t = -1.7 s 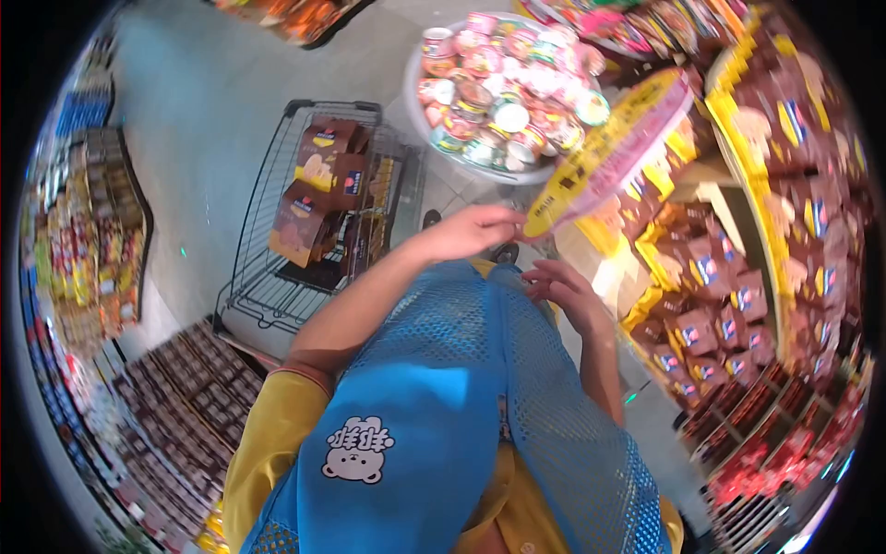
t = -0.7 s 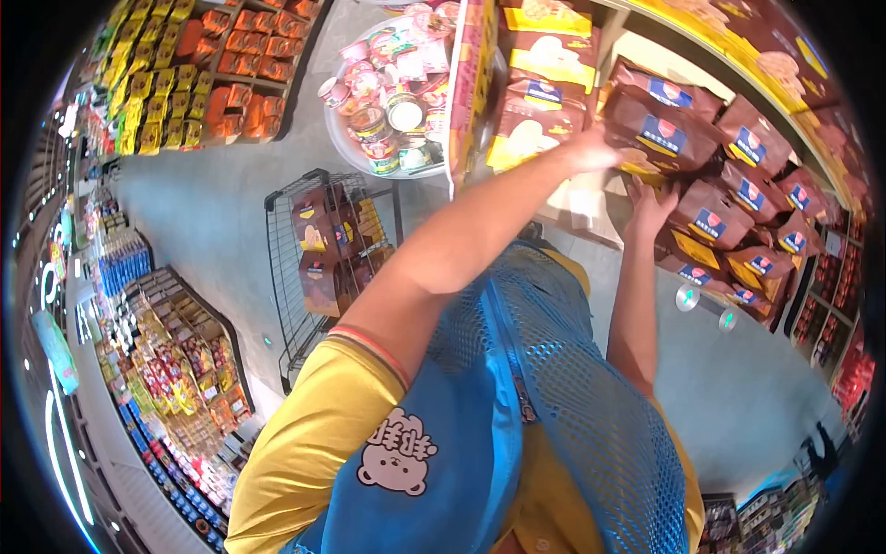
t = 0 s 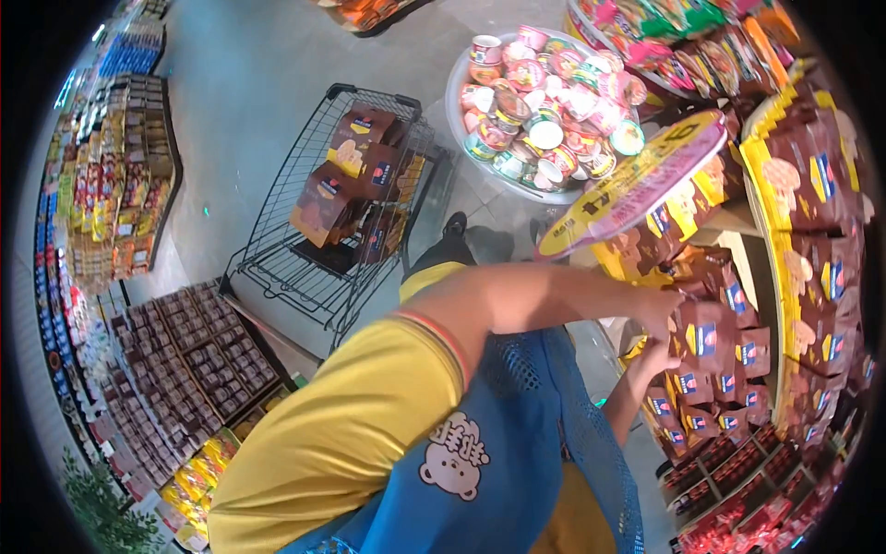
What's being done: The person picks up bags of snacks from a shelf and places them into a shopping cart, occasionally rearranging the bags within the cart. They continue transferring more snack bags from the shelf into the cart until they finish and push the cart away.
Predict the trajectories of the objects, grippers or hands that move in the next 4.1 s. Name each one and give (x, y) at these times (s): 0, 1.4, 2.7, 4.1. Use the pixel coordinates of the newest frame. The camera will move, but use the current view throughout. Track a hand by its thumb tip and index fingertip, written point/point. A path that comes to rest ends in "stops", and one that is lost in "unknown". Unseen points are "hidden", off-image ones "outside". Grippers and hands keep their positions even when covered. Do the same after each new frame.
wire shopping cart: (332, 222) (332, 222) (327, 221) (416, 303)
brown and yellow waffle bag: (696, 337) (353, 138) (411, 221) (411, 221)
left hand: (666, 342)/(678, 301) (297, 139)/(300, 125) (328, 329)/(326, 323) (475, 421)/(466, 407)
right hand: (665, 328)/(681, 340) (339, 149)/(343, 148) (480, 316)/(474, 303) (621, 438)/(623, 430)

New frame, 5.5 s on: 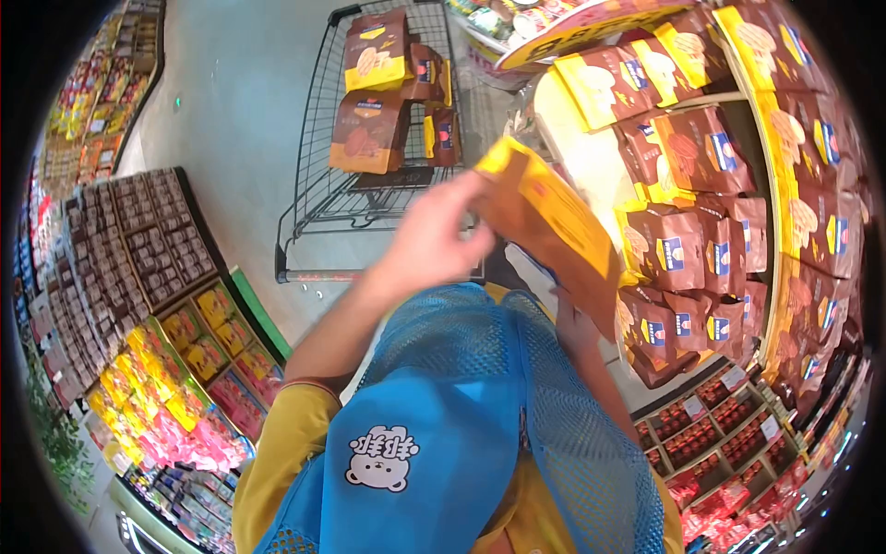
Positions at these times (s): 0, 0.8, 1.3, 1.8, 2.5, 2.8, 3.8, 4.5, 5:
brown and yellow waffle bag: (551, 229) (421, 138) (428, 136) (421, 136) stops
brown and yellow waffle bag: (648, 330) (648, 330) (648, 330) (648, 330) (648, 330) (651, 330) (597, 285) (334, 148) (341, 148)
left hand: (486, 225)/(493, 189) (392, 150)/(384, 143) (402, 161)/(385, 149) (394, 186)/(391, 176) (619, 317)/(620, 308) (641, 321)/(645, 305) (541, 310)/(532, 301) (293, 153)/(290, 146) (309, 151)/(308, 148)
right hand: (558, 284)/(569, 260) (432, 144)/(449, 128) (434, 171)/(430, 152) (442, 219)/(438, 209) (620, 345)/(622, 338) (634, 352)/(639, 347) (620, 321)/(633, 315) (358, 162)/(368, 165) (359, 160)/(363, 162)

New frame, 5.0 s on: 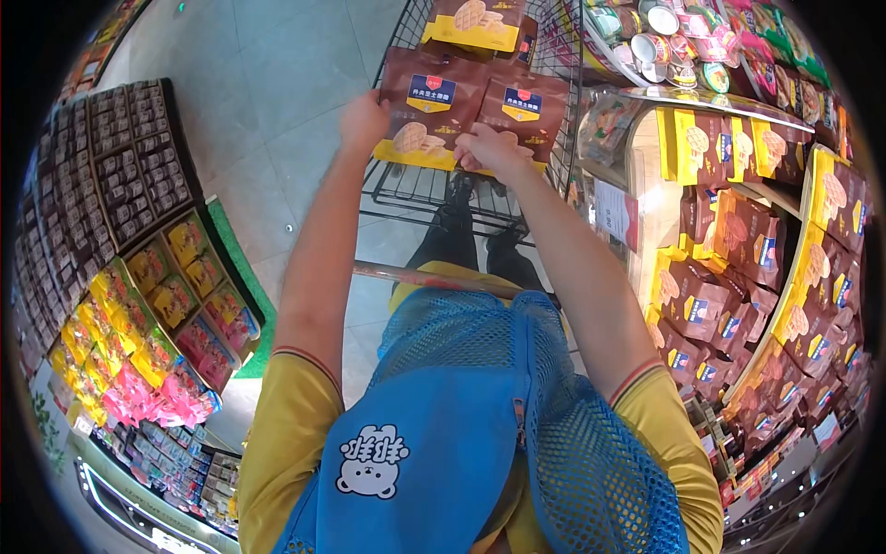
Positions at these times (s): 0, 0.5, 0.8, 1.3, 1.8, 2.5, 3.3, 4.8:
wire shopping cart: (464, 138) (464, 138) (464, 138) (484, 141) (485, 140) (418, 133) stops
brown and yellow waffle bag: (428, 111) (432, 103) (401, 124) stops
brown and yellow waffle bag: (685, 301) (685, 301) (685, 301) (685, 301) (685, 301) (685, 301) (683, 306) (512, 52)
left hand: (384, 101)/(379, 95) (414, 121)/(404, 107) (519, 199)/(521, 185) (576, 291)/(584, 280) (532, 316)/(540, 295) (504, 319)/(487, 318) (675, 294)/(679, 272) (507, 65)/(506, 86)
right hand: (460, 139)/(461, 141) (477, 161)/(477, 145) (553, 225)/(545, 205) (623, 334)/(623, 326) (644, 347)/(643, 340) (652, 344)/(663, 330) (665, 329)/(672, 324) (566, 89)/(554, 59)

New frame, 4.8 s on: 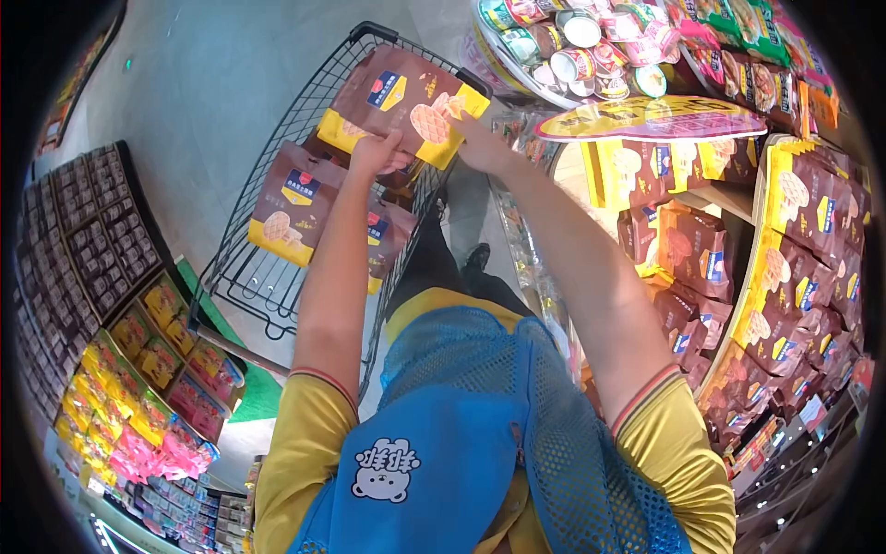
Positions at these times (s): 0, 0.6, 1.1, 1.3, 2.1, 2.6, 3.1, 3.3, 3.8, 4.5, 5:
brown and yellow waffle bag: (629, 369) (629, 369) (629, 369) (629, 369) (631, 368) (625, 359) (621, 368) (621, 362) (567, 300) (356, 186) (364, 179)
left hand: (399, 130)/(402, 151) (421, 151)/(417, 171) (478, 156)/(477, 152) (562, 272)/(560, 268) (623, 370)/(629, 348) (617, 366)/(617, 353) (604, 377)/(607, 358) (603, 371)/(608, 349) (524, 329)/(529, 306) (343, 223)/(342, 230) (363, 217)/(354, 232)
right hand: (461, 146)/(446, 113) (459, 158)/(451, 142) (536, 306)/(528, 297) (562, 345)/(558, 335) (600, 394)/(606, 386) (602, 361)/(606, 357) (603, 360)/(612, 359) (593, 364)/(605, 356) (580, 336)/(580, 339) (401, 206)/(407, 165) (426, 228)/(410, 199)

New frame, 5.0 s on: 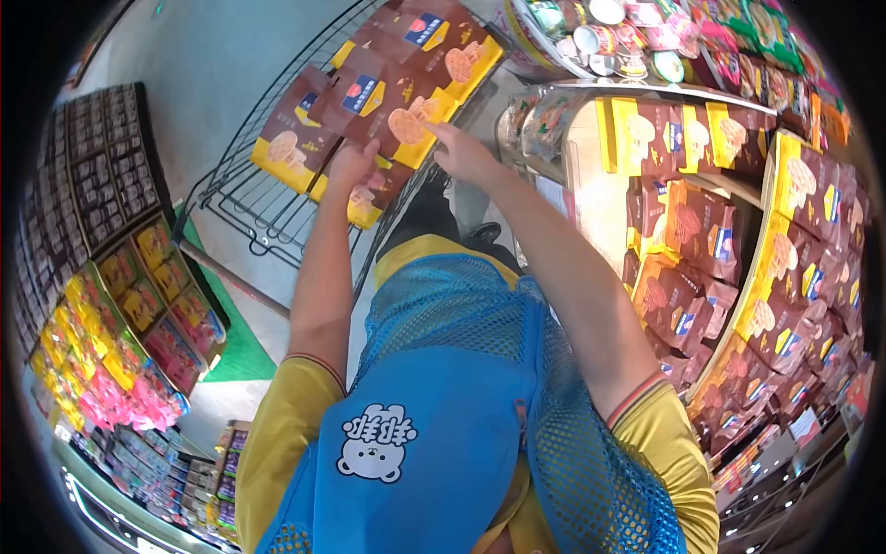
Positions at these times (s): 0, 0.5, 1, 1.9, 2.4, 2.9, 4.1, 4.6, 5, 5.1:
brown and orange chocolate waffle bag: (608, 377) (608, 377) (608, 377) (609, 377) (620, 356) (393, 202) (273, 139) (281, 134) stops
left hand: (376, 144)/(364, 160) (545, 220)/(517, 228) (590, 361)/(581, 354) (577, 398)/(578, 377) (589, 371)/(613, 336) (362, 242)/(344, 209) (299, 148)/(270, 118) (314, 161)/(283, 122) (548, 180)/(553, 142) (619, 215)/(625, 190)
right hand: (440, 153)/(428, 123) (564, 292)/(561, 273) (571, 389)/(571, 385) (619, 388)/(634, 383) (617, 386)/(626, 377) (455, 231)/(460, 212) (335, 186)/(332, 181) (490, 225)/(478, 214) (588, 275)/(578, 260) (607, 279)/(598, 265)

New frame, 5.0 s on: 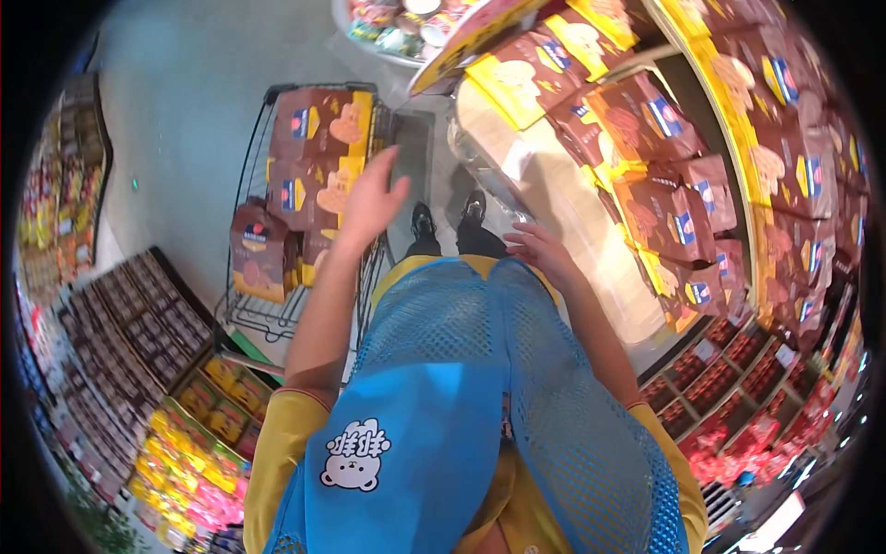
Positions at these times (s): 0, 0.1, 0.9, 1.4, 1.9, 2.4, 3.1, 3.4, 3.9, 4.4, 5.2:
brown and orange chocolate waffle bag: (644, 122) (644, 122) (642, 120) (619, 123) (343, 205) (310, 267) (317, 266) (324, 256) stops
brown and orange chocolate waffle bag: (664, 222) (664, 222) (664, 222) (664, 222) (664, 222) (664, 222) (664, 222) (664, 222) (664, 222) (664, 219) (487, 204)
left hand: (403, 183)/(391, 152) (497, 166)/(494, 139) (619, 104)/(613, 92) (608, 130)/(617, 106) (289, 245)/(283, 235) (265, 270)/(267, 267) (345, 274)/(340, 252) (400, 263)/(400, 239) (612, 231)/(615, 218) (641, 197)/(635, 182) (459, 236)/(437, 252)
right hand: (525, 237)/(514, 228) (555, 230)/(543, 222) (631, 157)/(643, 161) (627, 167)/(638, 163) (379, 219)/(397, 227) (328, 281)/(334, 292) (386, 258)/(388, 261) (461, 265)/(453, 263) (627, 293)/(628, 279) (644, 263)/(661, 253) (542, 225)/(546, 207)

